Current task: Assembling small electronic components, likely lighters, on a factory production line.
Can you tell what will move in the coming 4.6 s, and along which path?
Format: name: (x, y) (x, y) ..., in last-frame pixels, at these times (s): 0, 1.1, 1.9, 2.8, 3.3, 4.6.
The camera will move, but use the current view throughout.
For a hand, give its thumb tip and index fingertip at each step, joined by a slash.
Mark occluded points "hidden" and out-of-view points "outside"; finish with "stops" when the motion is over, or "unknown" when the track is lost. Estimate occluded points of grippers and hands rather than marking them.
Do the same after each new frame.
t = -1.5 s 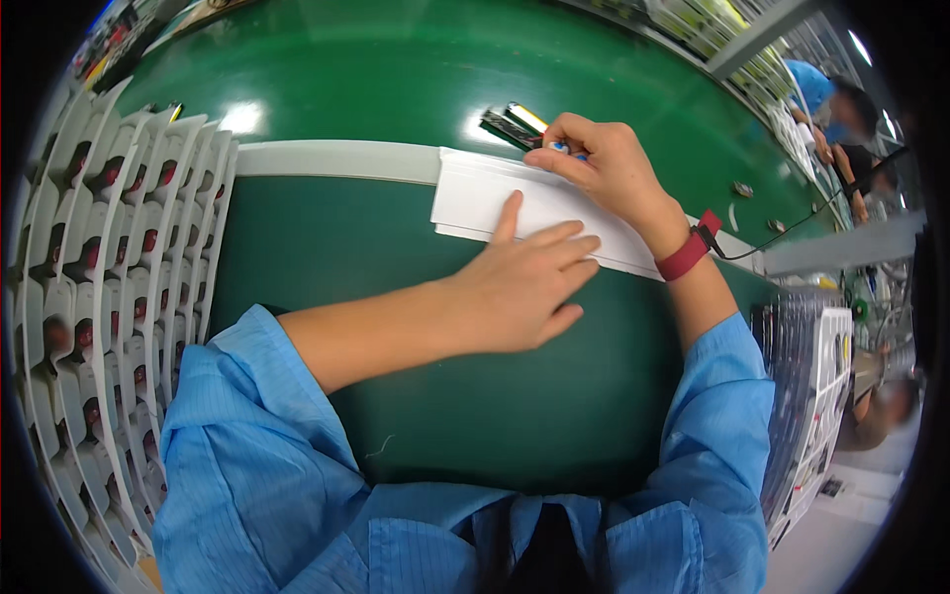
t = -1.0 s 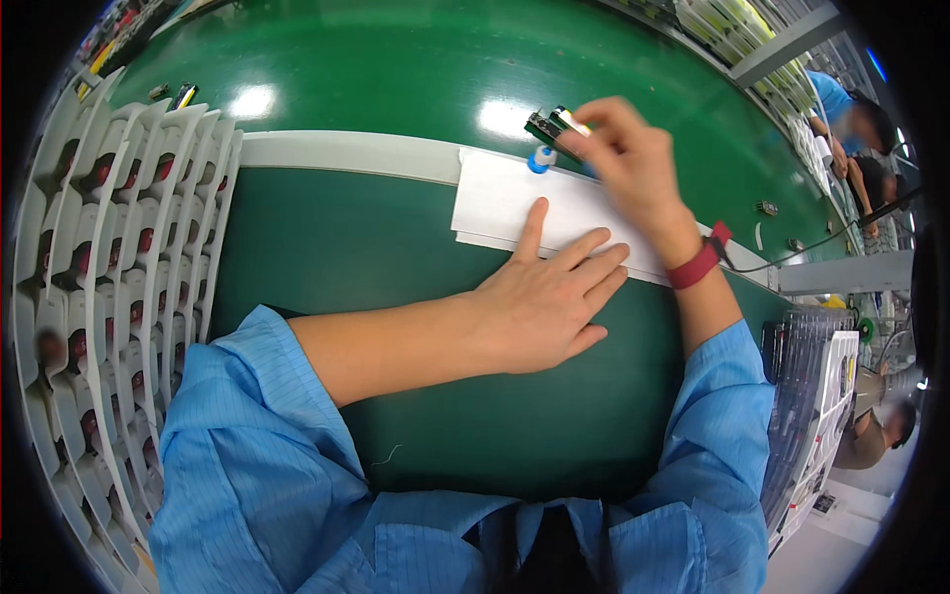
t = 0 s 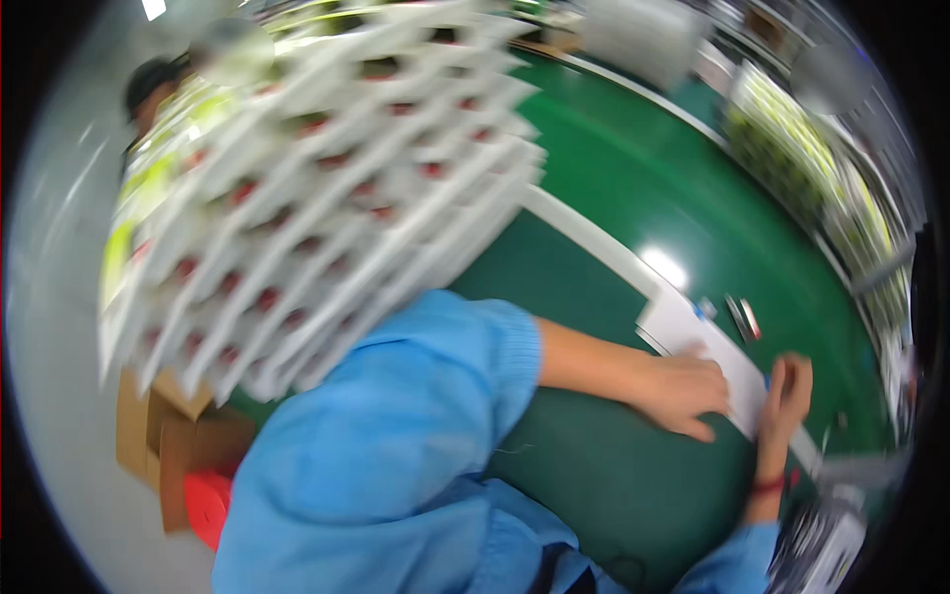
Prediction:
black circuit board with wired battery: (742, 318) (751, 404) (733, 444) (730, 422) (740, 404) (741, 406)
left hand: (710, 422)/(730, 399) (740, 392)/(777, 357) (735, 426)/(735, 429) (731, 404)/(735, 405) (741, 376)/(737, 383) (741, 386)/(738, 385)
right hand: (776, 362)/(777, 366) (803, 416)/(779, 392) (775, 403)/(775, 391) (775, 414)/(781, 404) (766, 403)/(773, 403) (757, 403)/(764, 413)

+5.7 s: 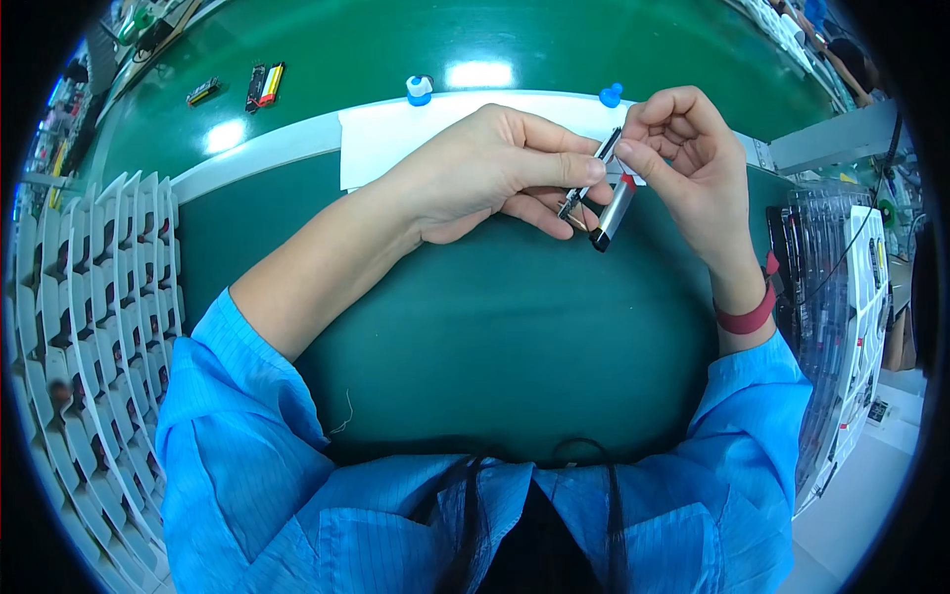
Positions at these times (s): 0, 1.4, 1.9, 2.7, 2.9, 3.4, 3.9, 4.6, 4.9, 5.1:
black circuit board with wired battery: (600, 190) (567, 161) (584, 162) (577, 127) (602, 153) (601, 156) (574, 150) (629, 56) (677, 56) (744, 104)
black circuit board with wired battery: (264, 86) (264, 86) (264, 86) (264, 86) (264, 86) (264, 86) (264, 86) (264, 86) (264, 86) (472, 42)
white adhesive strip: (606, 153) (602, 140) (624, 140) hidden hidden hidden hidden hidden hidden hidden
left hand: (600, 160)/(611, 168) (596, 136)/(608, 154) (597, 152)/(618, 160) (567, 111)/(598, 104) (577, 128)/(606, 121) (592, 158)/(602, 131) (608, 194)/(614, 152) (620, 148)/(620, 117) (459, 9)/outside (474, 26)/(487, 7)
right hand: (624, 145)/(639, 118) (626, 140)/(633, 128) (641, 149)/(657, 144) (654, 118)/(624, 71) (658, 135)/(630, 78) (615, 126)/(644, 100) (602, 130)/(644, 106) (681, 55)/(675, 39) (701, 51)/(704, 50) (711, 70)/(713, 59)

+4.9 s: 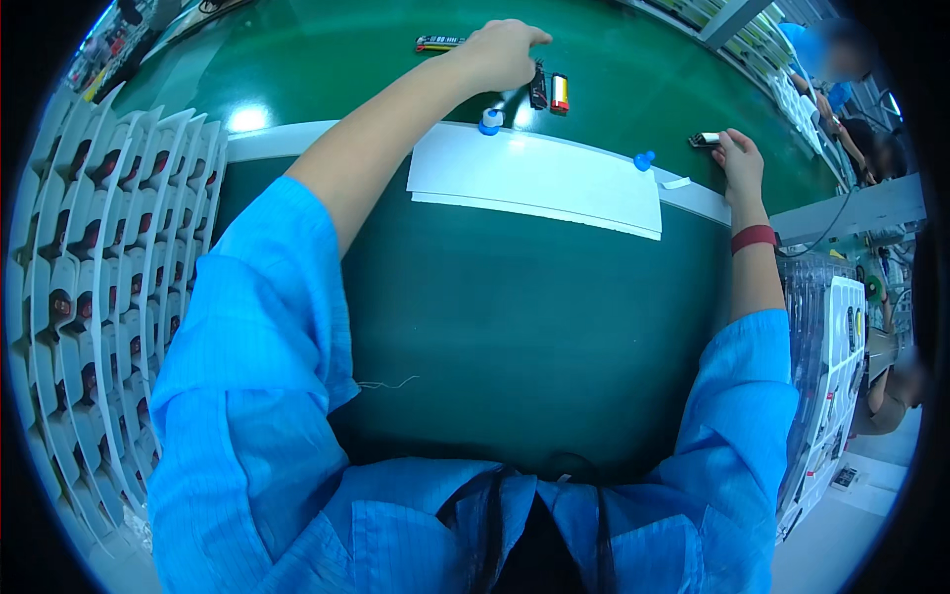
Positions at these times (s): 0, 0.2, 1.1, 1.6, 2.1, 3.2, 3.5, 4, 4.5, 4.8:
black circuit board with wired battery: (705, 140) (767, 203) stops
black circuit board with wired battery: (549, 89) (559, 98) (622, 168) (609, 226) (619, 213) (620, 205) (619, 203) (615, 236) (631, 234) (632, 220)
white adhesive strip: hidden hidden hidden hidden (676, 207) (621, 194) (621, 190) (616, 230) (643, 212) (649, 197)
left hand: (533, 58)/(544, 45) (540, 76)/(553, 61) (596, 147)/(606, 146) (600, 213)/(615, 210) (613, 191)/(621, 197) (605, 180)/(614, 187) (608, 181)/(616, 184) (619, 219)/(625, 231) (643, 224)/(642, 232) (639, 206)/(642, 217)
right hand: (724, 133)/(726, 132) (729, 152)/(733, 143) (645, 185)/(630, 163) (637, 180)/(623, 155) (699, 206)/(707, 195) (644, 196)/(663, 196) (650, 188)/(667, 185) (652, 209)/(662, 188) (657, 207)/(672, 185) (650, 209)/(663, 204)

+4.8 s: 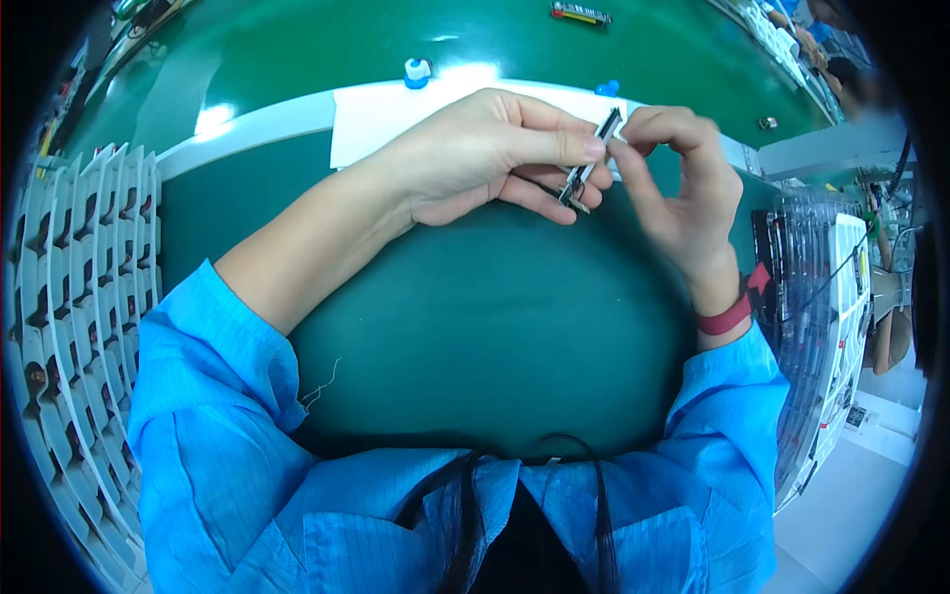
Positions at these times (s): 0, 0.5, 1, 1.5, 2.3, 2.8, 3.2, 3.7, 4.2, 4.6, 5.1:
black circuit board with wired battery: (591, 160) (594, 175) (587, 140) (579, 126) (594, 115) (595, 132) (590, 132) (592, 134) (601, 121) (600, 134) (665, 55)
white adhesive strip: (615, 131) (613, 157) (603, 133) (592, 108) hidden hidden hidden hidden hidden hidden hidden
left hand: (602, 142)/(609, 155) (605, 181)/(614, 172) (592, 131)/(611, 143) (578, 112)/(605, 127) (566, 98)/(591, 102) (589, 143)/(594, 123) (588, 145)/(595, 120) (591, 146)/(599, 124) (601, 164)/(610, 142) (602, 171)/(608, 166) (603, 187)/(608, 170)
right hand: (618, 145)/(633, 137) (630, 146)/(645, 126) (683, 95)/(701, 85) (618, 103)/(631, 70) (646, 108)/(627, 62) (615, 106)/(631, 83) (611, 105)/(635, 88) (617, 104)/(642, 92) (608, 105)/(649, 96) (623, 94)/(636, 84) (690, 51)/(691, 52)

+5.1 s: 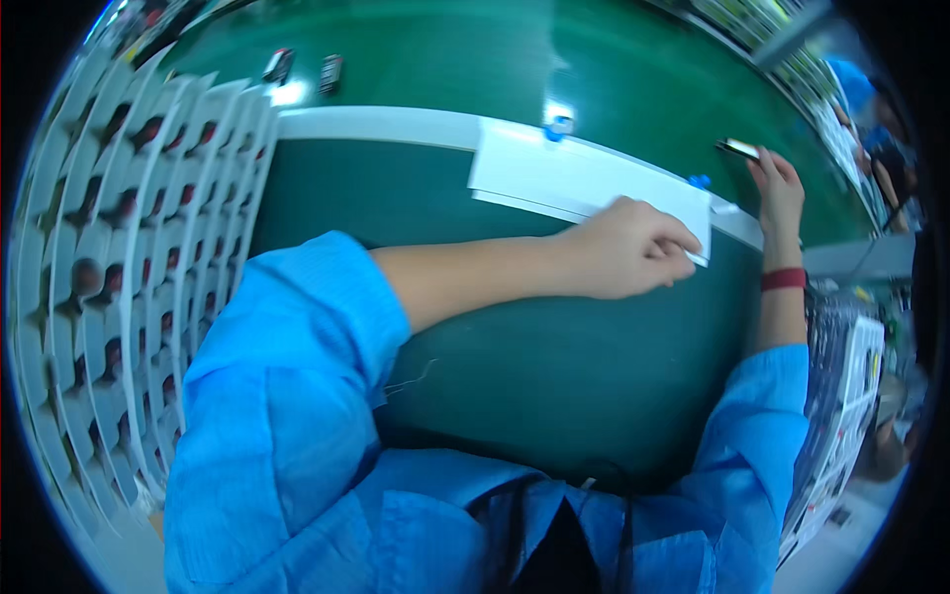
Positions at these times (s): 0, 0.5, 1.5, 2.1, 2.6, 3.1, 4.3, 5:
black circuit board with wired battery: (741, 150) (795, 192) stops
black circuit board with wired battery: (278, 65) (278, 65) (345, 35) (678, 301) (660, 284) (705, 262) (698, 265) (693, 268)
left hand: (682, 264)/(686, 250) (480, 63)/(480, 51) (343, 38)/(337, 36) (603, 252)/(616, 244) (626, 242)/(634, 229) (663, 244)/(674, 239) (652, 255)/(666, 255) (654, 253)/(665, 248)
right hand: (762, 150)/(762, 150) (708, 249)/(710, 240) (649, 280)/(650, 274) (690, 244)/(687, 244) (690, 220)/(685, 202) (702, 174)/(706, 175) (683, 202)/(675, 186) (671, 218)/(667, 192)

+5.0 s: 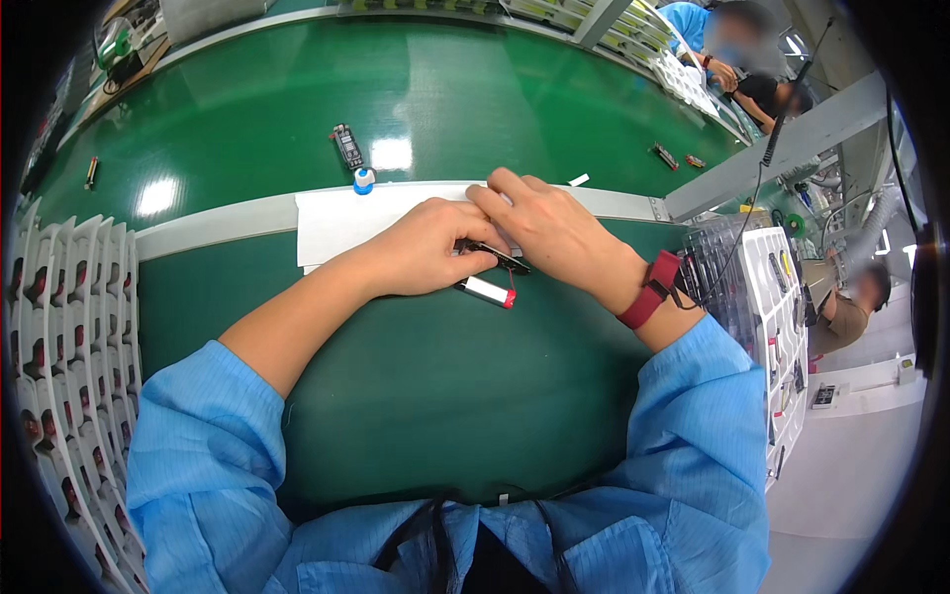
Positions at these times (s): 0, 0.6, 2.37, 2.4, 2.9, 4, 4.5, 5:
black circuit board with wired battery: (491, 273) (490, 211) (489, 206) (489, 207) (485, 231) (495, 225) (497, 221) (499, 207)
white adhesive strip: hidden (545, 169) (489, 195) (489, 197) (481, 229) (504, 205) (506, 199) hidden
left hand: (491, 264)/(502, 254) (478, 194)/(486, 194) (472, 192)/(484, 190) (472, 190)/(483, 189) (500, 218)/(504, 231) (500, 218)/(516, 211) (506, 216)/(519, 214) (489, 198)/(510, 196)
right hand: (502, 224)/(489, 201) (574, 152)/(589, 138) (519, 184)/(540, 172) (522, 182)/(541, 169) (513, 194)/(523, 180) (523, 197)/(533, 178) (522, 194)/(538, 176) (581, 158)/(588, 137)

